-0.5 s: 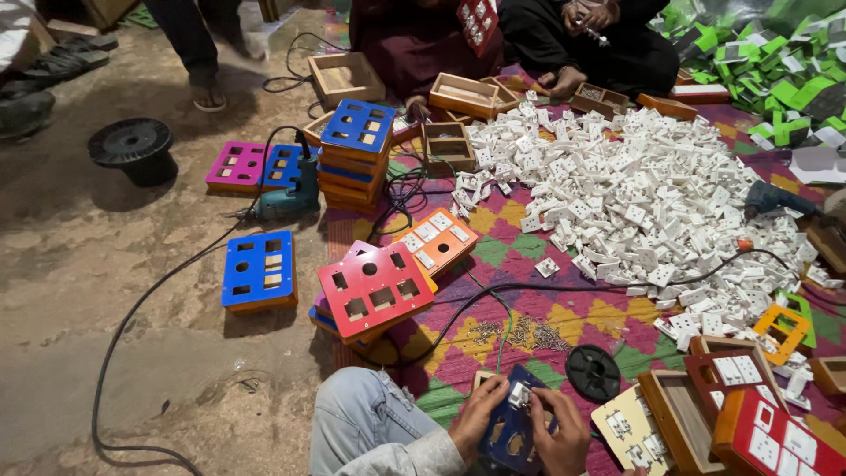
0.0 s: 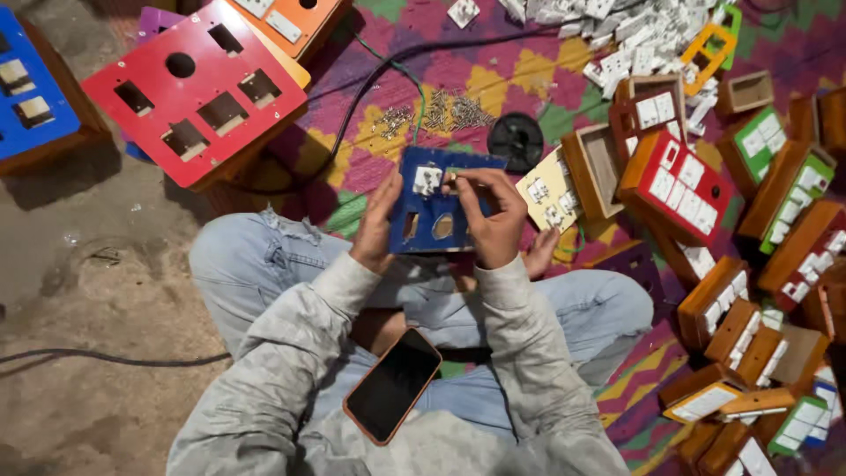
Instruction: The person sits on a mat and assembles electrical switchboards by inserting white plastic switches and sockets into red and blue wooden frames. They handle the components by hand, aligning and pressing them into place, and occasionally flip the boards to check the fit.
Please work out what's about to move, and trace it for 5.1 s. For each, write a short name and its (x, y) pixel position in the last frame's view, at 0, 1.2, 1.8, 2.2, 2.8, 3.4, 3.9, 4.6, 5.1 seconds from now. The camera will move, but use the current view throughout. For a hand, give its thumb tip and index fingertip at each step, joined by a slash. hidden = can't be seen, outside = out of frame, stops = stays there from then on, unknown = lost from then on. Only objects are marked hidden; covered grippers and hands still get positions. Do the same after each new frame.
blue switchboard faceplate with white socket: (447, 202) (424, 175) (414, 152) (408, 168) (420, 199) (433, 208) (438, 244) (436, 243) (459, 234)
left hand: (396, 179)/(412, 162) (416, 178)/(418, 154) (408, 164)/(406, 135) (411, 193)/(407, 159) (428, 225)/(421, 186) (436, 227)/(425, 191) (375, 218)/(406, 188) (371, 221)/(407, 199) (415, 235)/(426, 197)
right hand: (463, 187)/(465, 180) (441, 151)/(445, 147) (425, 132)/(425, 122) (428, 150)/(423, 138) (444, 173)/(437, 158) (461, 155)/(456, 142) (437, 212)/(427, 189) (426, 232)/(436, 187) (473, 220)/(495, 175)

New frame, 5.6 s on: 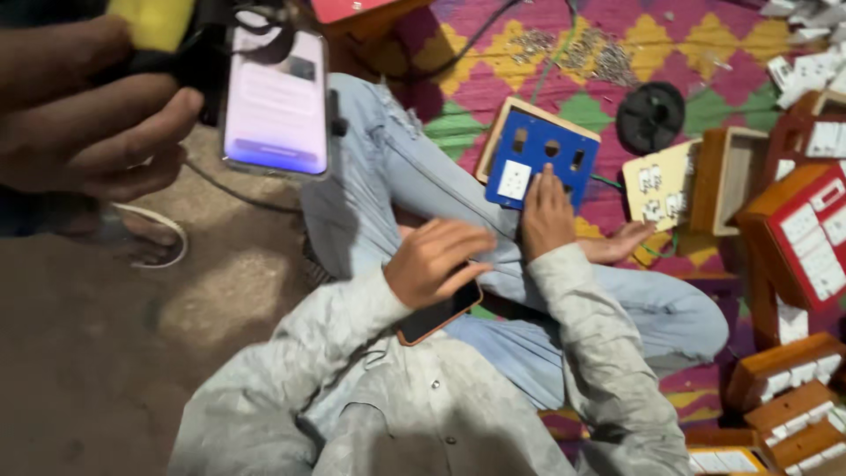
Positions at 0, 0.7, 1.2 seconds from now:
blue switchboard faceplate with white socket: (542, 161) (525, 165) (525, 165)
smartphone with lit screen in strap mount: (275, 98) (308, 119) (330, 101)
left hand: (487, 266)/(489, 237) (242, 173)/(276, 182) (260, 153)/(285, 153)
right hand: (532, 205)/(540, 169) (377, 71)/(310, 86) (386, 83)/(347, 60)

